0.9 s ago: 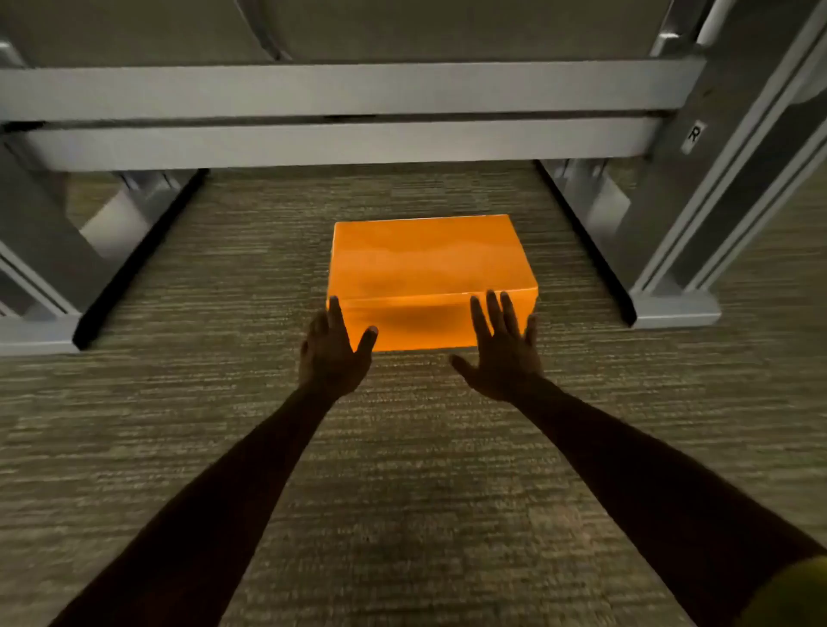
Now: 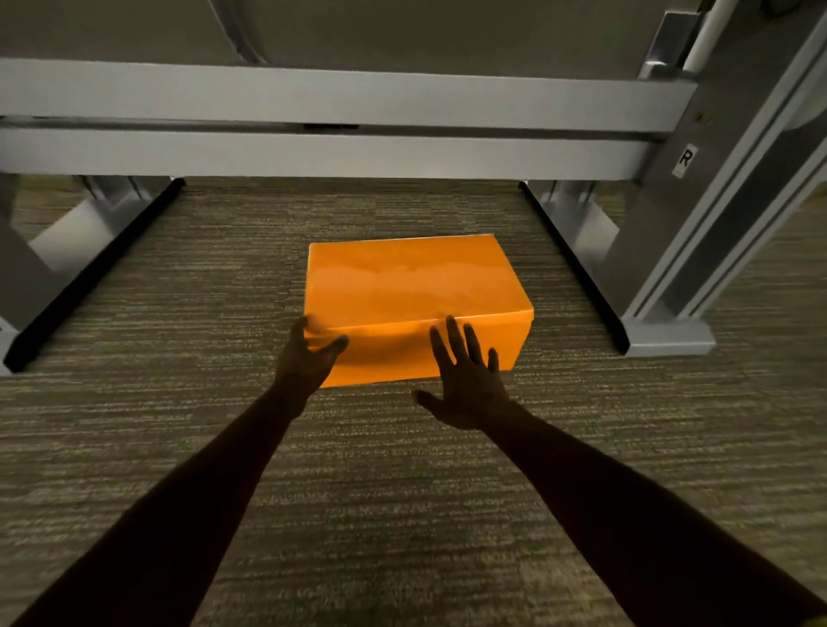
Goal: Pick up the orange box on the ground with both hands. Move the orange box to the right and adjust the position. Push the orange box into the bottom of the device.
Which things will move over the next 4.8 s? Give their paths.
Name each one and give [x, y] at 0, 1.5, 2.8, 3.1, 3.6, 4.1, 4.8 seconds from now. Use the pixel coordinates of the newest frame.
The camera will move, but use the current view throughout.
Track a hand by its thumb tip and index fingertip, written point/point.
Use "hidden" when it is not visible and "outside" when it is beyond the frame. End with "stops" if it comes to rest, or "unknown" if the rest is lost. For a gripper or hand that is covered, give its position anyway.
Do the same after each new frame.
orange box: [415, 305] [475, 370] [598, 368] [597, 366] [598, 360] [598, 353] [582, 334]
left hand: [346, 342]/[309, 325] [398, 398]/[390, 381] [570, 439]/[519, 388] [583, 447]/[534, 387] [597, 448]/[551, 388] [564, 421]/[535, 371] [521, 387]/[504, 351]
right hand: [410, 388]/[435, 325] [538, 417]/[538, 416] [699, 405]/[748, 413] [669, 410]/[747, 420] [674, 407]/[753, 405] [658, 403]/[723, 398] [596, 420]/[644, 361]

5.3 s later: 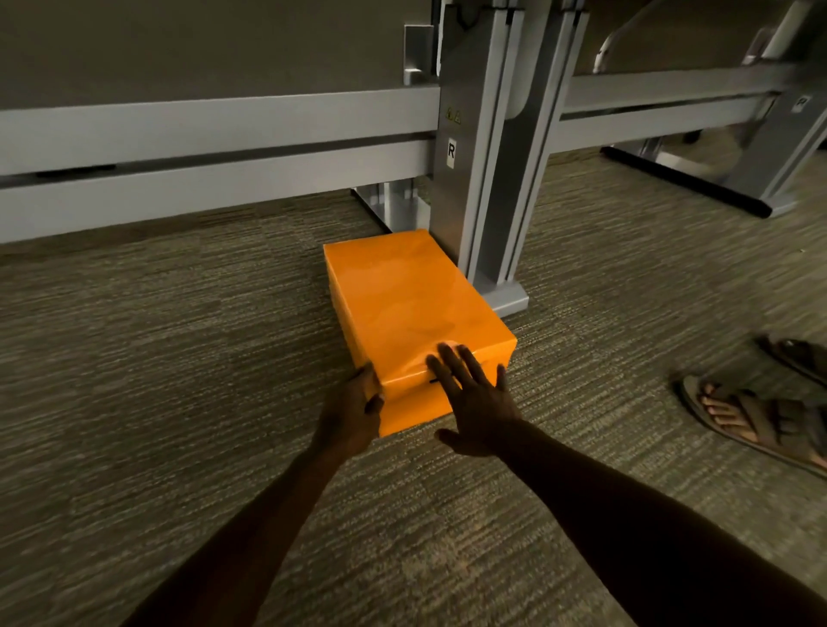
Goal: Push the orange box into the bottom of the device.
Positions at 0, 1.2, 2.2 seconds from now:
orange box: [413, 324] [415, 312] [412, 307]
left hand: [380, 396]/[370, 367] [410, 380]/[374, 330] [397, 390]/[400, 362]
right hand: [434, 433]/[432, 354] [445, 363]/[445, 326] [440, 397]/[443, 330]

